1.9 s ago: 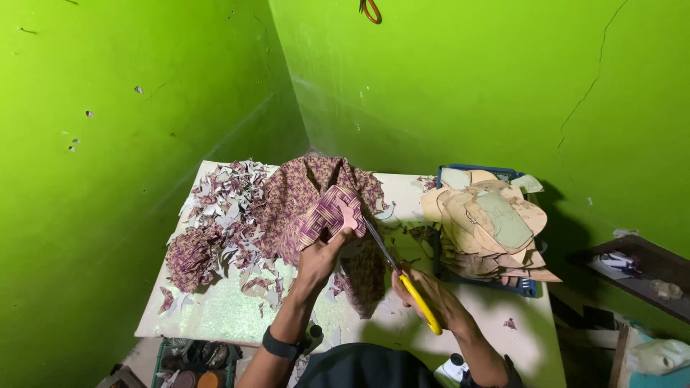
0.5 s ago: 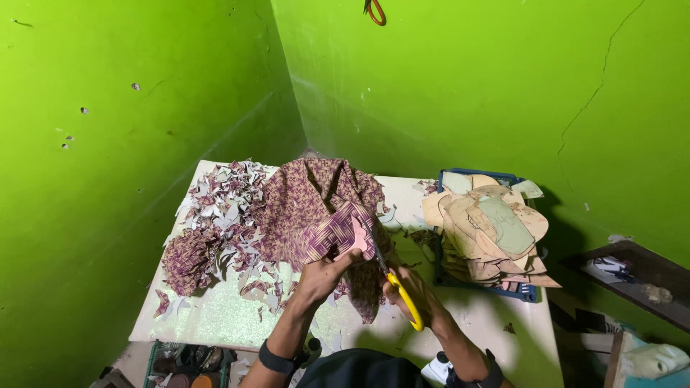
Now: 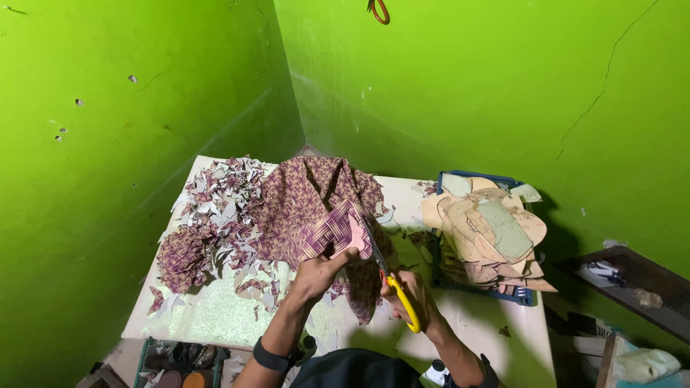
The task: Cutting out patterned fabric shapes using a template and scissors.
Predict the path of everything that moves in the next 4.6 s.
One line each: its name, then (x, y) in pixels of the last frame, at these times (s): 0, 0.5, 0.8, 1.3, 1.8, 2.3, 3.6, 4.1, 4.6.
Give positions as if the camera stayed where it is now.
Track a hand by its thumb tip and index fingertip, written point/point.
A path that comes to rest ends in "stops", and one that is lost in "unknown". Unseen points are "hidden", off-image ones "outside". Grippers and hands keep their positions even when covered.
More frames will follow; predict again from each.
yellow and red handled scissors: (388, 276) (389, 277) (386, 281) (381, 284) (382, 287) (384, 287) (399, 322) stops
pink scalloped template: (357, 236) (357, 242) (350, 248) (353, 255) (355, 261) (349, 264) (336, 329) stops
left hand: (352, 250)/(352, 253) (348, 261)/(350, 260) (342, 264)/(335, 263) (340, 273)/(343, 274) (344, 277)/(332, 283) (338, 275)/(326, 284) (310, 327)/(331, 315) (313, 332)/(331, 326) (313, 330)/(332, 326)
right hand: (383, 287)/(388, 292) (393, 294)/(395, 302) (394, 297)/(390, 302) (395, 295)/(379, 303) (396, 304)/(375, 309) (398, 301)/(390, 311) (423, 352)/(419, 329) (427, 359)/(420, 319) (419, 356)/(418, 314)

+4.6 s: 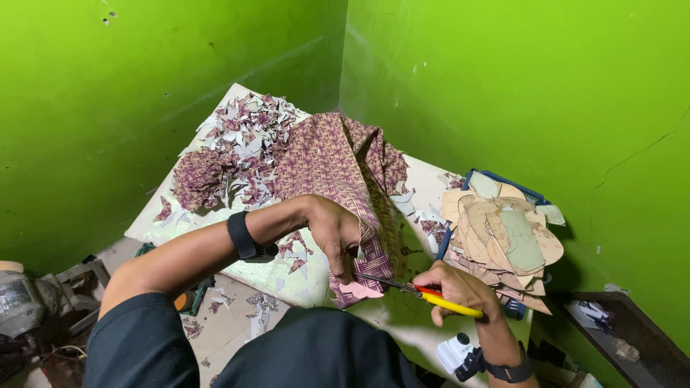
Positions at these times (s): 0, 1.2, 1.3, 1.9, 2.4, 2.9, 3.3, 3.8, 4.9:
yellow and red handled scissors: (417, 291) (413, 284) (413, 284) (419, 279) (431, 243) (430, 215) (384, 203) (330, 182) (305, 171)
pink scalloped template: (361, 289) (374, 281) (377, 279) (395, 264) (409, 234) (375, 230) (326, 204) (280, 179) (256, 167)
small purple patterned fabric piece: hidden hidden hidden hidden (407, 226) (376, 221) (329, 195) (284, 171) (258, 160)
left hand: (338, 279)/(353, 281) (347, 274)/(362, 273) (351, 273)/(370, 269) (375, 268)/(394, 256) (397, 250)/(425, 196) (368, 245)/(383, 173) (304, 213)/(310, 161) (262, 172)/(269, 156) (241, 161)/(253, 147)
right hand: (435, 329)/(435, 293) (432, 322)/(425, 293) (433, 320)/(423, 294) (433, 296)/(392, 279) (419, 262)/(412, 243) (388, 235)/(395, 220) (341, 206)/(360, 201) (292, 181)/(309, 180) (277, 164)/(288, 165)

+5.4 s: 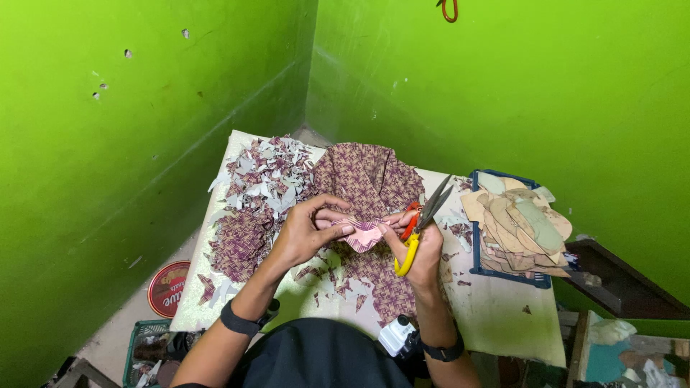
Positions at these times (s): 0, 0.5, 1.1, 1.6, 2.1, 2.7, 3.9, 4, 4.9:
yellow and red handled scissors: (418, 226) (419, 225) (425, 224) (405, 228) (402, 227) (400, 233) (403, 233) (404, 234) (412, 234)
pink scalloped template: (364, 236) (359, 235) (362, 236) (355, 253) (362, 253) (364, 240) (366, 237) (366, 236) (366, 224)
small purple patterned fabric piece: (364, 227) (360, 227) (363, 228) (353, 244) (361, 242) (361, 230) (362, 227) (362, 225) (364, 216)
left hand: (346, 230)/(348, 207) (341, 226)/(341, 206) (344, 228)/(344, 210) (350, 225)/(359, 221) (359, 253)/(358, 248) (364, 244)/(363, 238) (361, 241)/(365, 233) (361, 239)/(365, 231) (368, 236)/(365, 226)
right hand: (383, 227)/(398, 223) (381, 239)/(394, 227) (383, 236)/(398, 224) (377, 239)/(389, 229) (373, 238)/(385, 231) (373, 240)/(389, 234) (376, 236)/(390, 232) (375, 237)/(390, 233) (381, 238)/(395, 233)

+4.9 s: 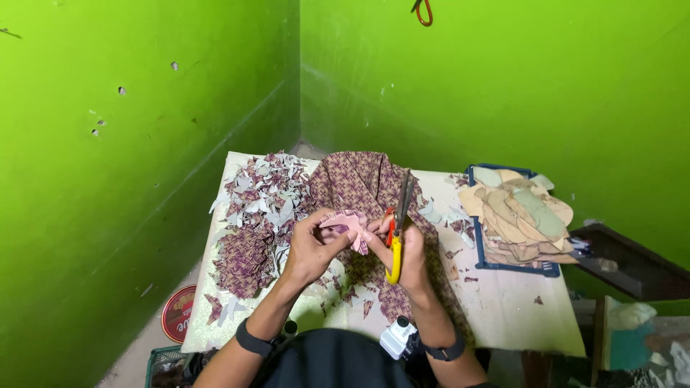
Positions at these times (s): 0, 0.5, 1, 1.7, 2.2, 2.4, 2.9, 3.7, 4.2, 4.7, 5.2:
yellow and red handled scissors: (397, 231) (404, 235) (385, 241) (373, 238) (372, 239) (374, 240) (379, 243) (380, 240) (390, 231) (411, 222) (380, 243)
pink scalloped template: (350, 225) (351, 219) (325, 184) (333, 183) (333, 185) (332, 185) (332, 185) (339, 193) (336, 194) (360, 214) (338, 199)
small purple patterned fabric piece: (348, 218) (353, 213) (325, 174) (331, 172) (331, 175) (330, 175) (330, 176) (337, 183) (334, 185) (357, 207) (337, 192)
left hand: (354, 237)/(350, 227) (358, 233)/(354, 222) (340, 197)/(329, 180) (345, 193)/(333, 179) (345, 195)/(333, 180) (346, 197)/(333, 181) (345, 199)/(331, 177) (356, 206)/(345, 189) (352, 208)/(342, 194) (366, 230)/(361, 217) (342, 206)/(338, 195)
right hand: (367, 238)/(380, 231) (373, 244)/(384, 237) (373, 248)/(374, 242) (371, 255)/(361, 251) (371, 257)/(363, 255) (374, 258)/(364, 256) (374, 267)/(376, 260) (377, 261)/(372, 253) (392, 249)/(375, 241) (378, 224)/(391, 223) (373, 257)/(367, 248)

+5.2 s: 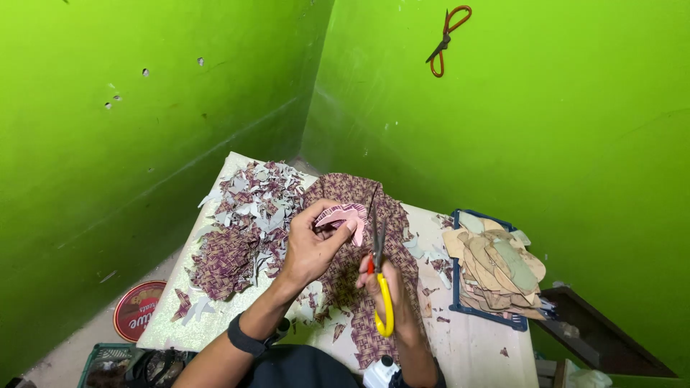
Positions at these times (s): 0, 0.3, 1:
right hand: (371, 280)/(364, 270) (365, 284)/(355, 281) (374, 284)/(367, 289)

